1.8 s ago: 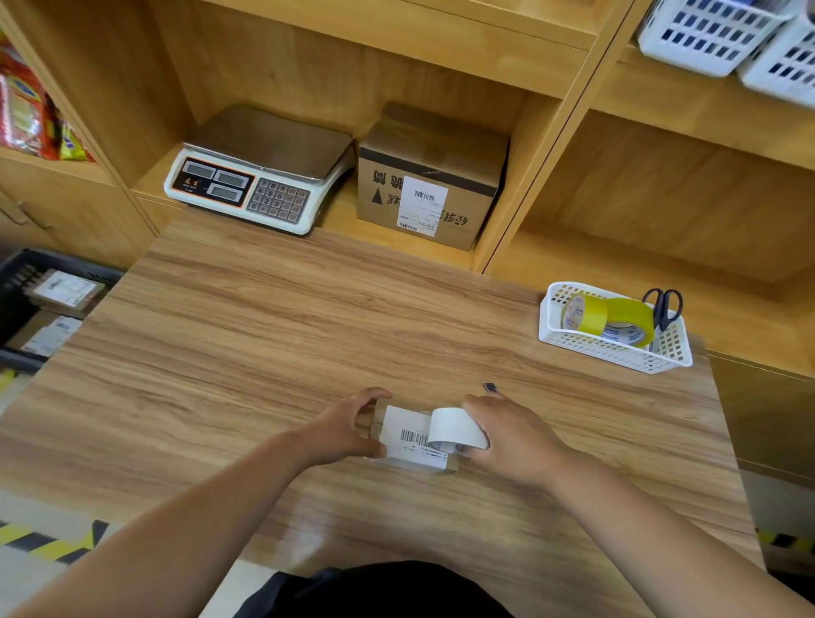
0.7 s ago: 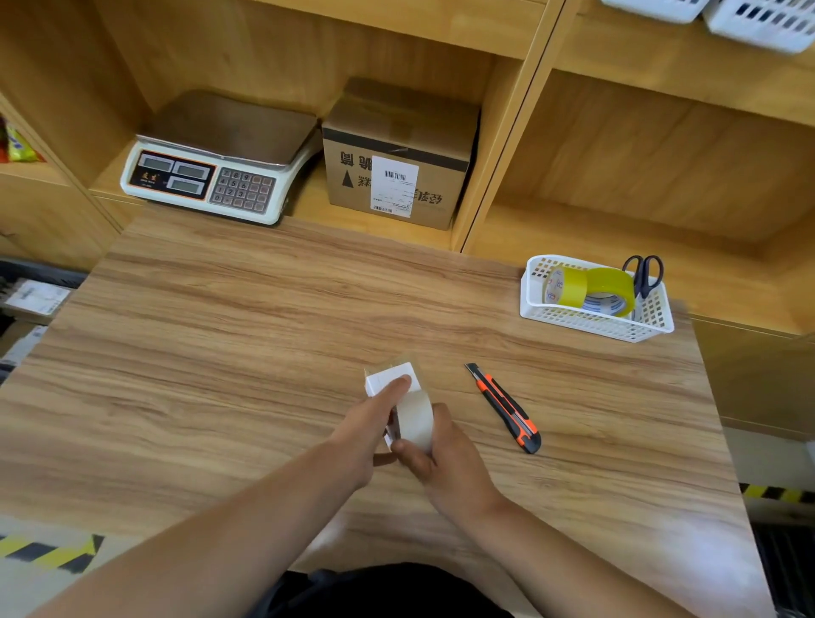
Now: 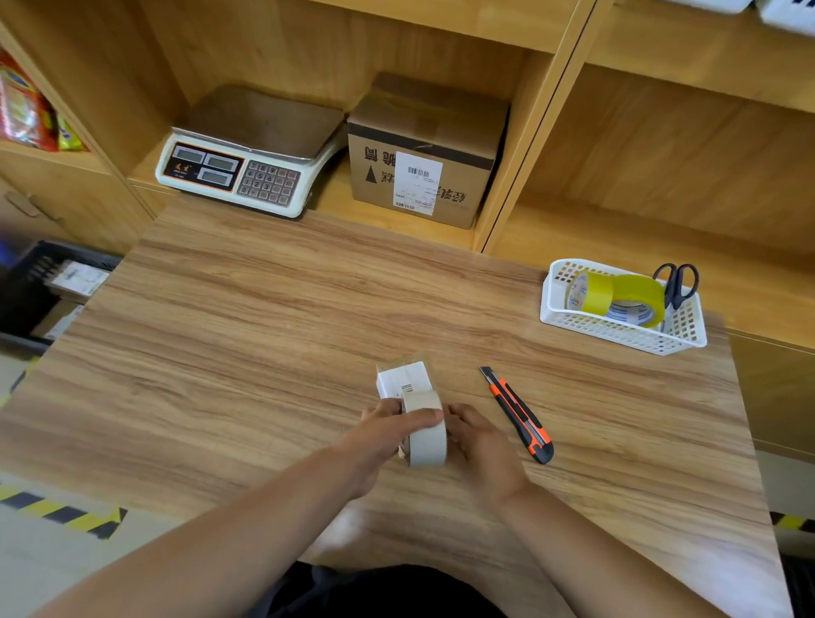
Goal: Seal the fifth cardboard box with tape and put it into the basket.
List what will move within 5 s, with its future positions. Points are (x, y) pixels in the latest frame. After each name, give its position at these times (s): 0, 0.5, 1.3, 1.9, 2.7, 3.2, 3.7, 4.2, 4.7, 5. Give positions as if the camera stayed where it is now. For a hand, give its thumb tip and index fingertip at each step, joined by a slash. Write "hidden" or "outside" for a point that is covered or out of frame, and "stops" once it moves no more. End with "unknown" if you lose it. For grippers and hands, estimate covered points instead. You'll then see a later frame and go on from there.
small cardboard box with white labels: (405, 392) (379, 361) (372, 354) (386, 373) stops
roll of clear tape: (424, 428) (380, 392) (383, 393) (374, 426) (373, 429) (376, 429) (379, 418) (390, 405) (397, 403) (397, 402)
orange and black utility knife: (518, 415) (518, 415) (518, 415) (507, 408) (435, 386) (430, 386) (431, 380) (438, 369) (462, 378) (478, 388)
left hand: (452, 412)/(436, 404) (405, 361)/(404, 381) (403, 362)/(391, 367) (388, 419)/(381, 399) (385, 432)/(382, 404) (391, 428)/(382, 397) (396, 411)/(391, 392) (410, 398)/(401, 389) (416, 392)/(405, 386) (422, 391)/(409, 387)
right hand: (438, 446)/(425, 409) (398, 400)/(395, 391) (394, 405)/(389, 389) (507, 439)/(526, 419) (440, 375)/(425, 368) (429, 374)/(423, 372) (430, 366)/(437, 370) (435, 356)/(440, 360) (462, 372)/(455, 370) (478, 380)/(474, 383)

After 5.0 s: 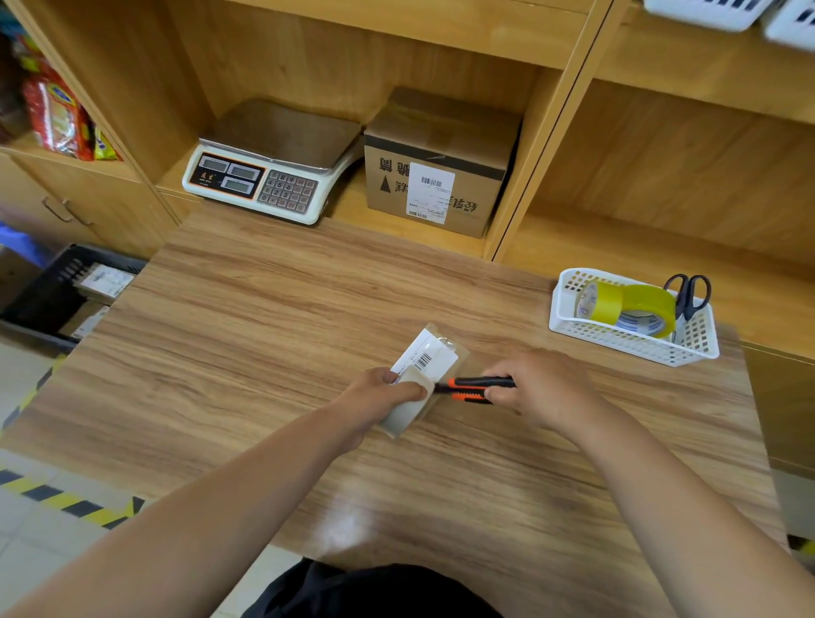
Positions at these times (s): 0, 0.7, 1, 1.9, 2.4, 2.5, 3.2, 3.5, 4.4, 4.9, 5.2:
roll of clear tape: (405, 401) (402, 397) (406, 393) (399, 392) (392, 363) (410, 357) (507, 342) stops
orange and black utility knife: (484, 389) (516, 437) (521, 423) stops
left hand: (430, 391)/(417, 388) (423, 390)/(419, 384) (430, 384)/(420, 377) (415, 381)/(422, 382) (407, 359)/(410, 341) (420, 358)/(417, 326) (416, 368)/(411, 344) (413, 368)/(414, 356) (418, 364)/(413, 369) (414, 365)/(397, 348) (422, 396)/(417, 356)
right hand: (485, 383)/(480, 386) (508, 392)/(515, 385) (450, 371)/(454, 345) (456, 424)/(450, 376) (448, 363)/(438, 359) (448, 336)/(429, 350) (513, 349)/(507, 350) (456, 334)/(461, 315) (421, 414)/(433, 366) (460, 415)/(476, 355) (462, 420)/(468, 364)

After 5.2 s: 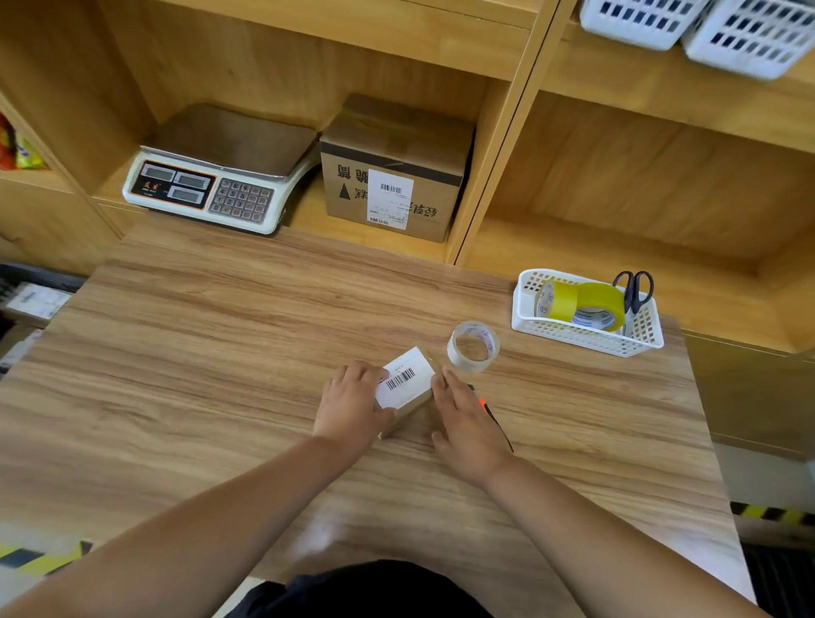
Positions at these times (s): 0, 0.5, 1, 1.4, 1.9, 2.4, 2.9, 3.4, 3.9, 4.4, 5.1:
small cardboard box with white labels: (404, 387) (399, 388) (398, 402) (397, 403) (383, 382) (366, 386) (362, 388) (359, 390) (357, 399) (353, 403) (355, 413)
left hand: (392, 404)/(384, 365) (384, 402)/(354, 396) (381, 409)/(354, 383) (375, 405)/(348, 373) (362, 384)/(351, 351) (360, 381)/(347, 363) (359, 411)/(371, 347) (370, 378)/(366, 355) (371, 362)/(351, 360) (365, 350)/(347, 366) (359, 353)/(351, 377)
right hand: (433, 425)/(435, 368) (428, 396)/(426, 381) (410, 388)/(435, 407) (446, 397)/(438, 424) (393, 385)/(407, 369) (341, 400)/(401, 370) (354, 400)/(381, 366) (367, 369)/(391, 371) (374, 358)/(388, 373) (335, 404)/(378, 378) (376, 361)/(379, 399)

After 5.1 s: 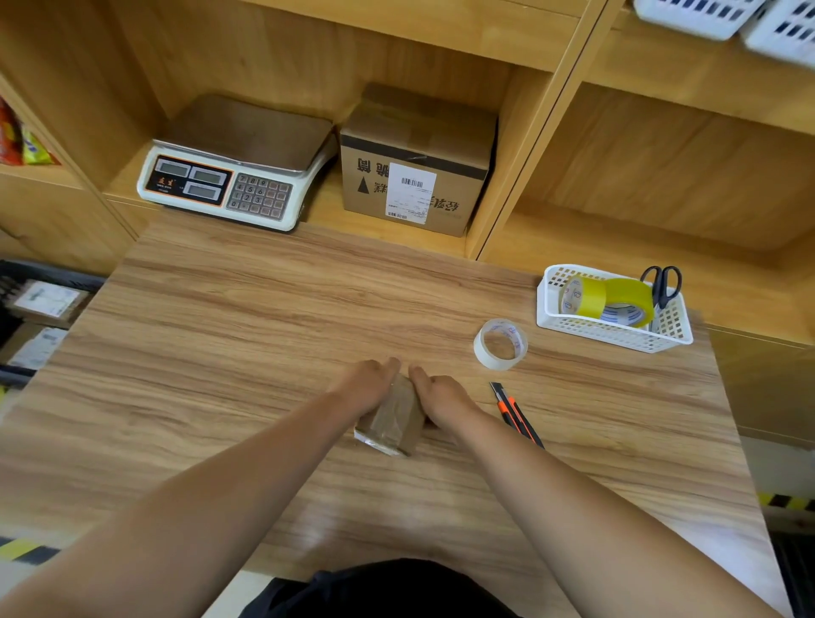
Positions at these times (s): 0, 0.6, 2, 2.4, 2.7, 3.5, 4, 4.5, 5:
small cardboard box with white labels: (392, 415) (398, 402) (397, 403) (396, 405) (392, 405) (399, 415) (402, 413) (407, 416) (420, 400)
left hand: (395, 355)/(385, 378) (402, 441)/(384, 364) (398, 379)/(401, 348) (384, 362)/(393, 338) (378, 405)/(366, 364) (380, 401)/(377, 367) (382, 404)/(384, 379) (402, 416)/(395, 360) (416, 421)/(399, 357)
right hand: (412, 363)/(414, 401) (387, 444)/(432, 369) (393, 383)/(409, 361) (395, 373)/(412, 365) (400, 373)/(401, 342) (410, 456)/(387, 426) (429, 404)/(444, 356) (425, 416)/(428, 391) (426, 425)/(421, 408)

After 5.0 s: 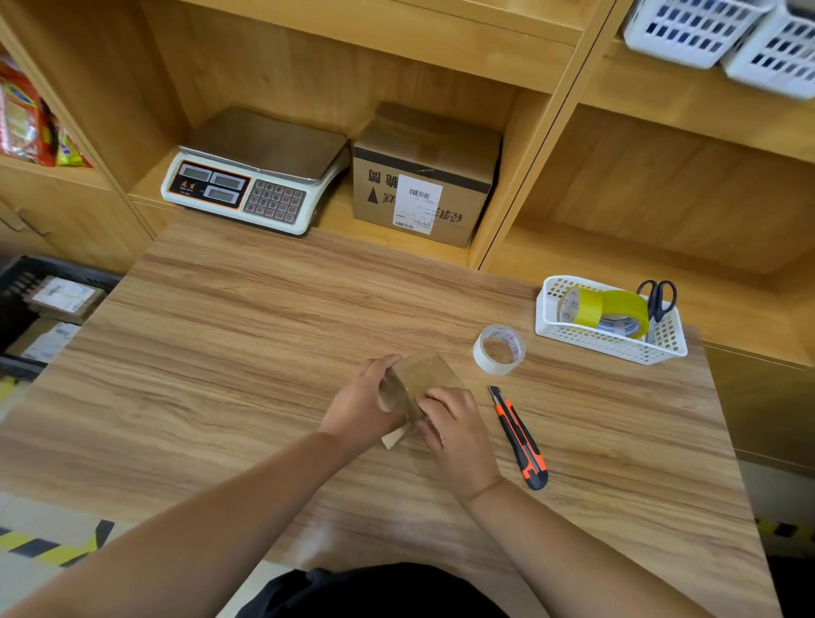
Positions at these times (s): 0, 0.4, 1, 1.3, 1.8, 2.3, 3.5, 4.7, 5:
small cardboard box with white labels: (418, 392) (411, 386) (402, 391) (404, 392) (402, 397) (403, 388) (358, 397) (356, 382) (353, 372)
left hand: (413, 412)/(399, 351) (410, 416)/(384, 356) (411, 427)/(387, 364) (410, 428)/(389, 364) (401, 375)/(392, 372) (414, 416)/(402, 343) (332, 437)/(325, 378) (360, 387)/(313, 374) (352, 379)/(310, 331)
right hand: (422, 416)/(418, 399) (408, 432)/(390, 390) (431, 418)/(418, 361) (436, 413)/(427, 366) (426, 445)/(424, 370) (415, 413)/(418, 352) (382, 437)/(390, 370) (378, 404)/(384, 380) (390, 388)/(384, 380)

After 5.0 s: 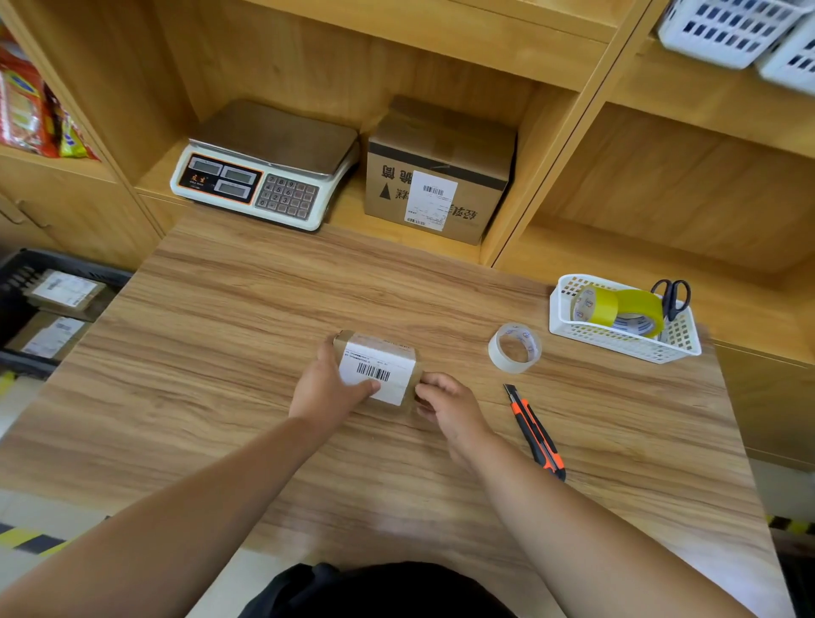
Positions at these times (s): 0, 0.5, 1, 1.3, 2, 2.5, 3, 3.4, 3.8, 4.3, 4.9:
small cardboard box with white labels: (377, 372) (397, 370) (399, 387) (391, 399) (389, 395) (387, 396) (382, 407) (263, 487) (33, 547) outside outside
left hand: (376, 380)/(332, 330) (370, 376)/(353, 342) (362, 374)/(363, 372) (384, 382)/(352, 372) (362, 367)/(348, 359) (349, 372)/(354, 383) (331, 429)/(332, 391) (211, 545)/(196, 483) outside outside outside
right hand: (415, 388)/(409, 380) (425, 392)/(451, 362) (435, 384)/(439, 381) (406, 385)/(427, 380) (410, 375)/(422, 395) (429, 382)/(419, 394) (410, 448)/(419, 404) (304, 486)/(315, 438) (85, 503)/(81, 510) outside outside

